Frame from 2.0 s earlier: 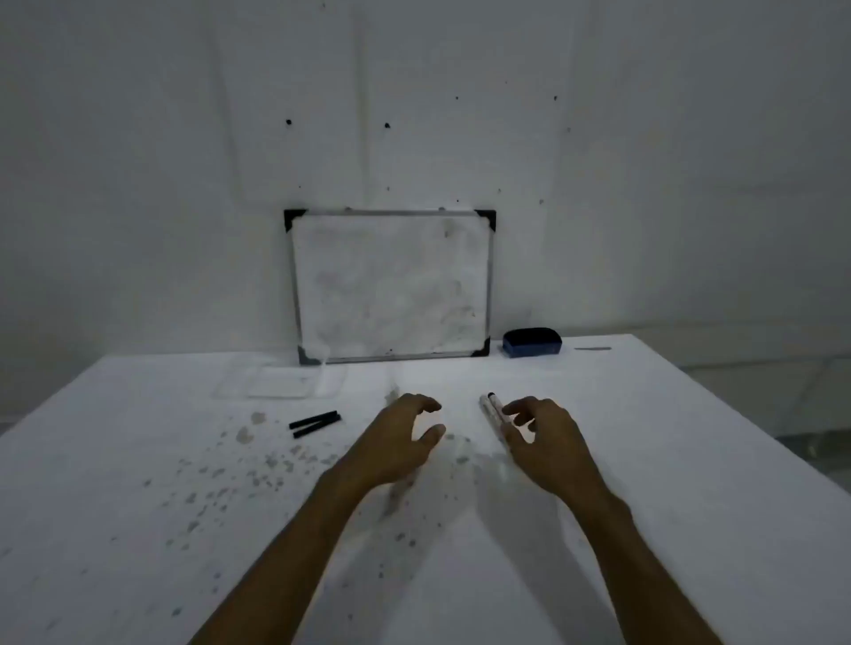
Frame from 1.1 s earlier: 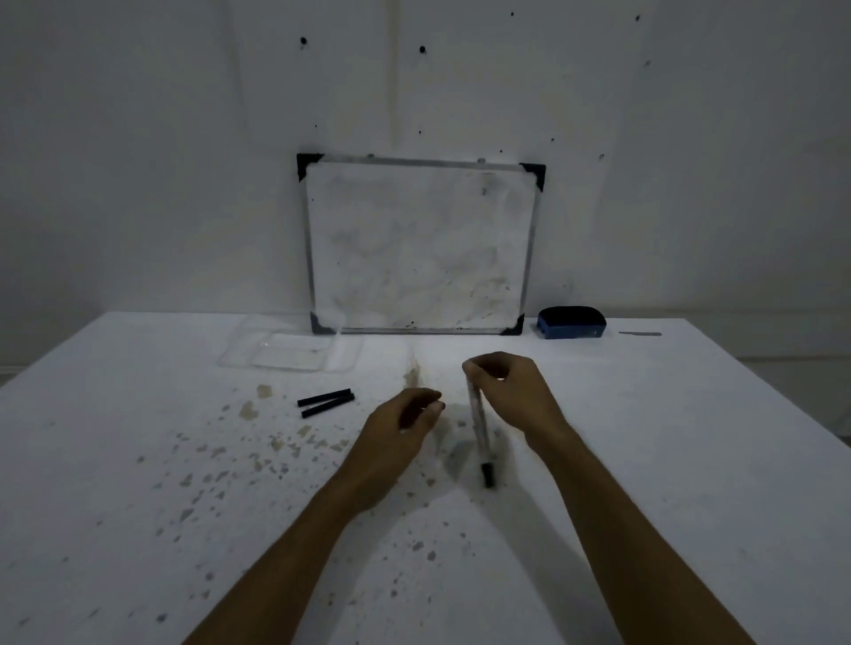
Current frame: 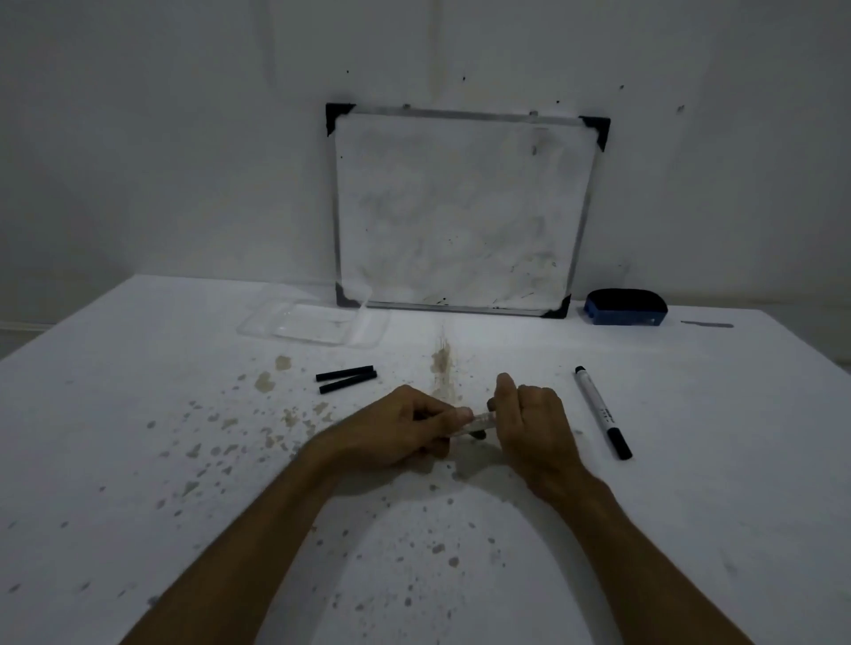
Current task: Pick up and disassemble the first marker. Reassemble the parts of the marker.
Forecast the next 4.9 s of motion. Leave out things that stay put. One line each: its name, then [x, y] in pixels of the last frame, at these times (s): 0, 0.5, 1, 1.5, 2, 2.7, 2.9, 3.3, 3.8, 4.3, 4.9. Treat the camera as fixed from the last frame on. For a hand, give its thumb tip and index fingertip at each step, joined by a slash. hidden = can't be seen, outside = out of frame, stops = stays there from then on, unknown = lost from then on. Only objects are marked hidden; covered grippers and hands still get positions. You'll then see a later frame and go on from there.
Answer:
white marker with red label: [472, 424] [468, 417] [461, 407] [392, 378] [361, 343] [456, 374] [465, 381] [454, 383] [453, 379] [513, 361] [495, 417]
small white and black end plug: hidden hidden hidden [506, 381] [460, 410] [450, 432] stops
black ink cartridge: hidden hidden hidden hidden hidden hidden hidden hidden [382, 418] [427, 392] [419, 401]
left hand: [472, 403]/[471, 440] [480, 415]/[489, 399] [461, 412]/[469, 385] [395, 362]/[419, 381] [361, 342]/[377, 354] [405, 357]/[431, 367] [375, 365]/[425, 379] [387, 380]/[434, 377] [401, 378]/[442, 381] [416, 388]/[434, 389] [415, 392]/[422, 395]
right hand: [498, 373]/[497, 424] [504, 370]/[500, 417] [489, 363]/[496, 422] [523, 353]/[517, 412] [454, 411]/[456, 401] [468, 373]/[448, 369] [478, 372]/[457, 386] [444, 380]/[438, 381] [444, 371]/[439, 375] [530, 341]/[507, 351] [475, 404]/[485, 374]

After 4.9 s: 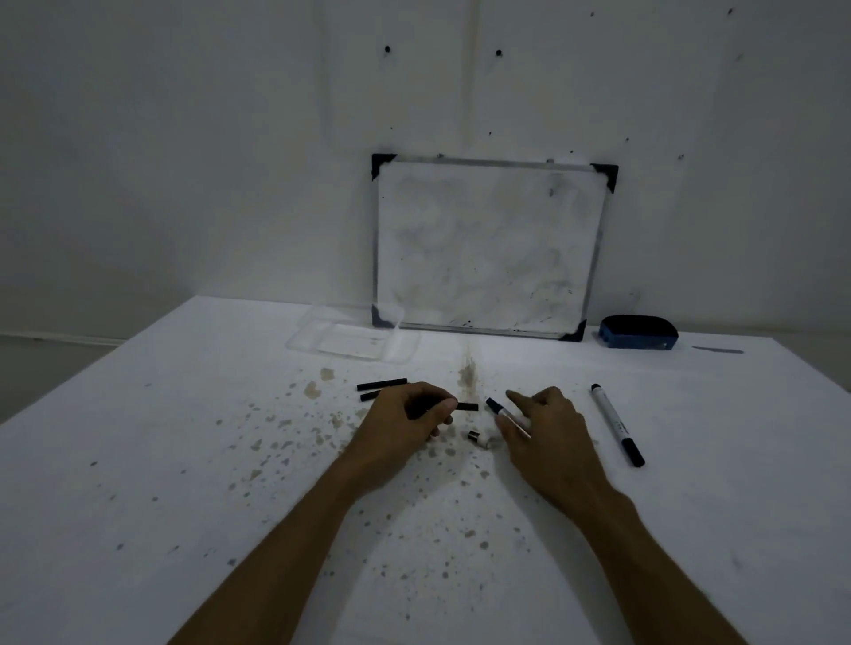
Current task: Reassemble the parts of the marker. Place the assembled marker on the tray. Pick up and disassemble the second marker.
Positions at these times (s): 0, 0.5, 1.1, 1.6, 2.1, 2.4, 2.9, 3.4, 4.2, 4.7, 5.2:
white marker with red label: [519, 424] hidden hidden hidden [517, 441] [517, 441] [503, 432] [460, 426] [313, 384] [314, 382] [445, 390]
black ink cartridge: [452, 406] [435, 409] [354, 314] [358, 326] stops
black ink cartridge: [382, 383] [382, 383] [382, 383] [382, 383] [382, 383] [382, 383] [382, 383] [382, 383] [382, 383] [373, 375] [503, 379]
left hand: [448, 398]/[454, 401] [442, 386]/[436, 403] [321, 371]/[284, 351] [323, 368]/[286, 349] [439, 417]/[430, 387] [466, 453]/[458, 395] [467, 437]/[473, 402] [464, 436]/[467, 400] [328, 372]/[329, 366] [327, 370]/[327, 364] [456, 384]/[455, 373]
right hand: [500, 411]/[509, 387] [454, 419]/[457, 409] [366, 310]/[369, 310] [368, 316]/[376, 310] [475, 387]/[479, 375] [518, 454]/[543, 431] [486, 427]/[484, 418] [485, 412]/[480, 407] [374, 369]/[375, 368] [369, 372]/[374, 372] [508, 376]/[504, 373]

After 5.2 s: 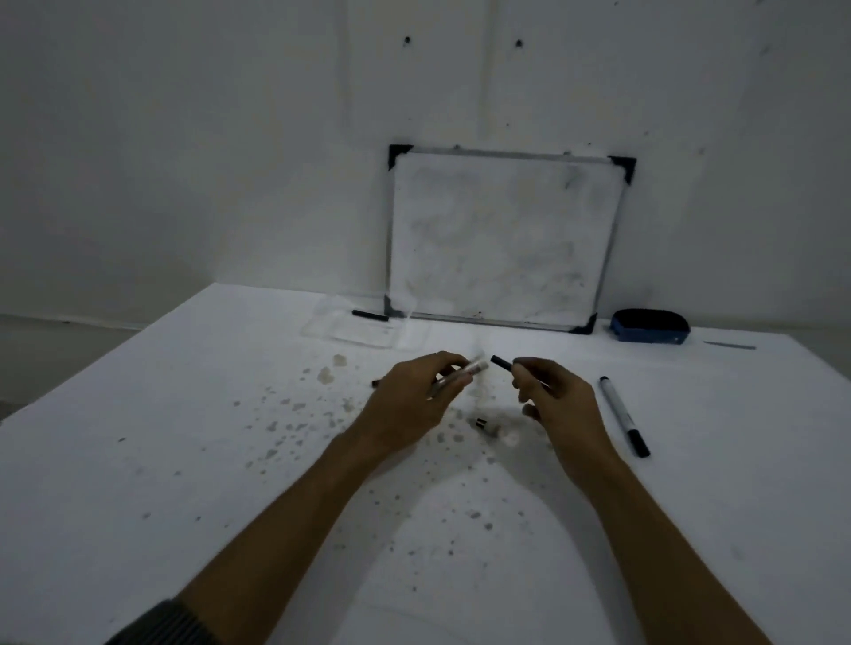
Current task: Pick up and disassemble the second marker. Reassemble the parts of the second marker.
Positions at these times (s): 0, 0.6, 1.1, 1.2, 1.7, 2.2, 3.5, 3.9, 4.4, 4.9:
white marker with red label: [455, 378] [460, 387] [467, 388] [468, 390] [447, 365] [472, 379] [478, 379] [464, 369] [508, 342] [495, 329]
small white and black end plug: [485, 426] [485, 426] [485, 426] [485, 426] [485, 426] [508, 374] [501, 365] hidden hidden hidden
left hand: [466, 372]/[465, 362] [472, 383]/[473, 366] [480, 389]/[481, 370] [479, 390]/[482, 372] [450, 355]/[457, 360] [477, 373]/[482, 365] [478, 373]/[489, 390] [454, 350]/[469, 359] [477, 409]/[470, 388] [486, 411]/[471, 378]
right hand: [517, 365]/[513, 363] [532, 361]/[536, 353] [531, 363]/[535, 358] [523, 365]/[531, 356] [485, 398]/[488, 377] [521, 371]/[520, 354] [510, 369]/[505, 352] [474, 386]/[482, 378] [518, 345]/[519, 339] [505, 329]/[510, 318]

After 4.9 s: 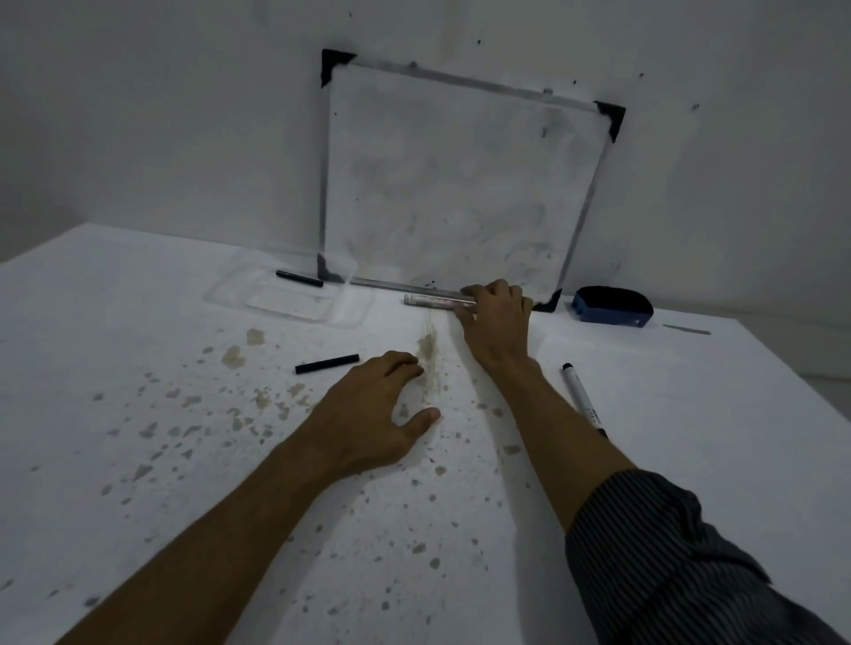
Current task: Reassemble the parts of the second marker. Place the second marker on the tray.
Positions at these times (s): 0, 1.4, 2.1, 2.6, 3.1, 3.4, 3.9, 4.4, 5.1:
white marker with black ends: [586, 406] [408, 376] [443, 400] [442, 407] [447, 426] [448, 404] [388, 379] [386, 374] [470, 364]
small black end plug: hidden hidden hidden hidden hidden hidden [488, 389] [468, 398] hidden
left hand: [436, 407]/[420, 364] [408, 336]/[424, 338] [449, 407]/[453, 378] [449, 403]/[460, 403] [449, 411]/[444, 449] [457, 418]/[465, 389] [398, 368]/[411, 386] [382, 340]/[399, 347] [391, 333]/[437, 354]
right hand: [462, 304]/[467, 291] [413, 370]/[413, 375] [474, 349]/[471, 417] [471, 355]/[467, 418] [474, 377]/[469, 427] [476, 362]/[468, 410] [502, 350]/[491, 415] [457, 399]/[471, 382] [479, 355]/[457, 370]

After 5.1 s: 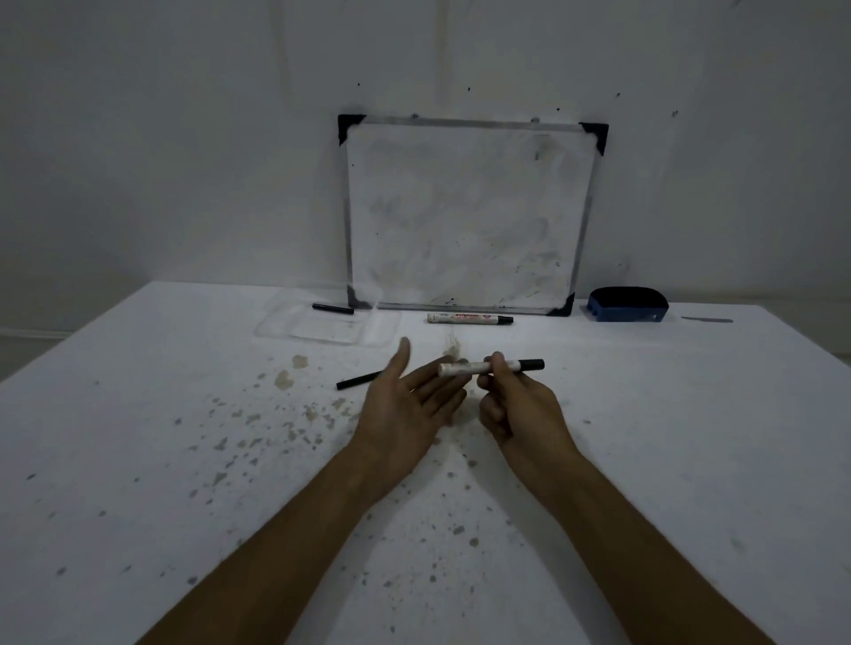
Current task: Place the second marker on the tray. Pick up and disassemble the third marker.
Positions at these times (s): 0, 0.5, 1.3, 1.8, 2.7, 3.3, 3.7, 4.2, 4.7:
white marker with black ends: [491, 367] [454, 369] [502, 361] [510, 371] [462, 433] [462, 433] [462, 433] [456, 439] [411, 401]
black ink cartridge: hidden hidden [431, 391] [425, 379] [308, 321] [331, 312] [328, 312] stops
left hand: [417, 344]/[460, 360] [411, 366]/[457, 360] [434, 360]/[464, 370] [415, 374]/[432, 375] [306, 328]/[311, 320] [322, 316]/[331, 311] [340, 304]/[348, 295] [396, 423]/[399, 396] [381, 401]/[388, 392]
right hand: [496, 356]/[478, 372] [436, 372]/[440, 367] [492, 351]/[480, 362] [507, 354]/[490, 372] [388, 350]/[399, 342] [393, 344]/[398, 328] [406, 349]/[404, 344] [441, 431]/[462, 425] [450, 390]/[446, 391]

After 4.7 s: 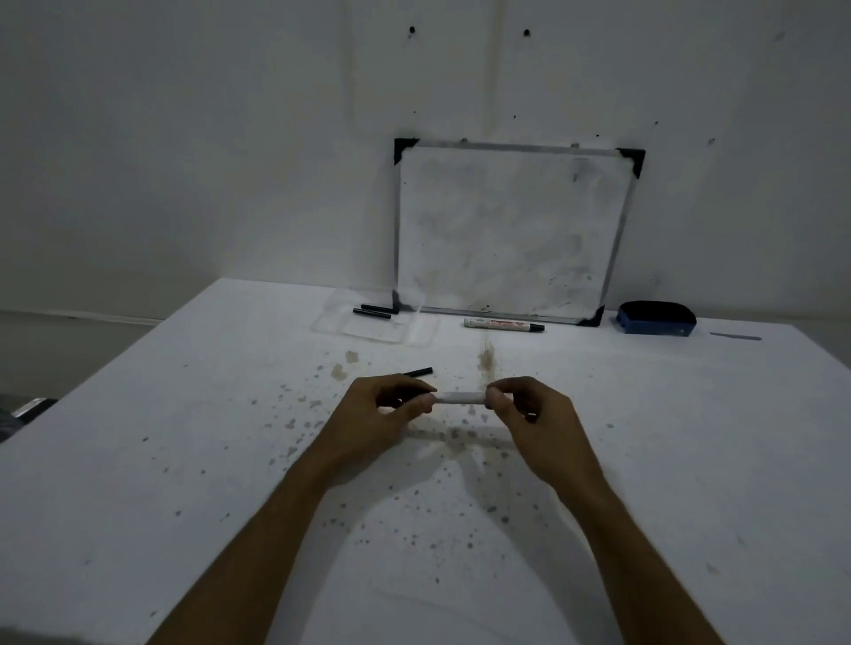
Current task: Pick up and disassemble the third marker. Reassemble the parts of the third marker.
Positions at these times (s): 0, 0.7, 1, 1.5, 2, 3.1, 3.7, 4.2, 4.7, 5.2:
white marker with black ends: [452, 398] [369, 364] [425, 359] [482, 363] [478, 376] [485, 375] [486, 377] [480, 376] [480, 363] [507, 342]
small black end plug: [519, 408] [519, 408] [519, 408] [519, 408] [519, 408] [529, 353] [524, 359] [512, 359] [459, 325] [470, 336]
black ink cartridge: [412, 374] [406, 375] [475, 352] [537, 345] [535, 350] hidden hidden hidden hidden hidden
left hand: [429, 396]/[435, 389] [371, 358]/[376, 349] [425, 353]/[433, 349] [485, 357]/[486, 343] [491, 373]/[495, 355] [493, 373]/[496, 357] [493, 372]/[497, 360] [483, 367]/[493, 373] [474, 349]/[491, 353] [468, 386]/[452, 356]
right hand: [490, 390]/[486, 391] [427, 379]/[425, 373] [499, 352]/[496, 344] [554, 345]/[547, 339] [559, 338]/[561, 325] [538, 358]/[529, 346] [529, 360]/[523, 346] [519, 357]/[511, 346] [489, 367]/[498, 355] [518, 341]/[517, 335]

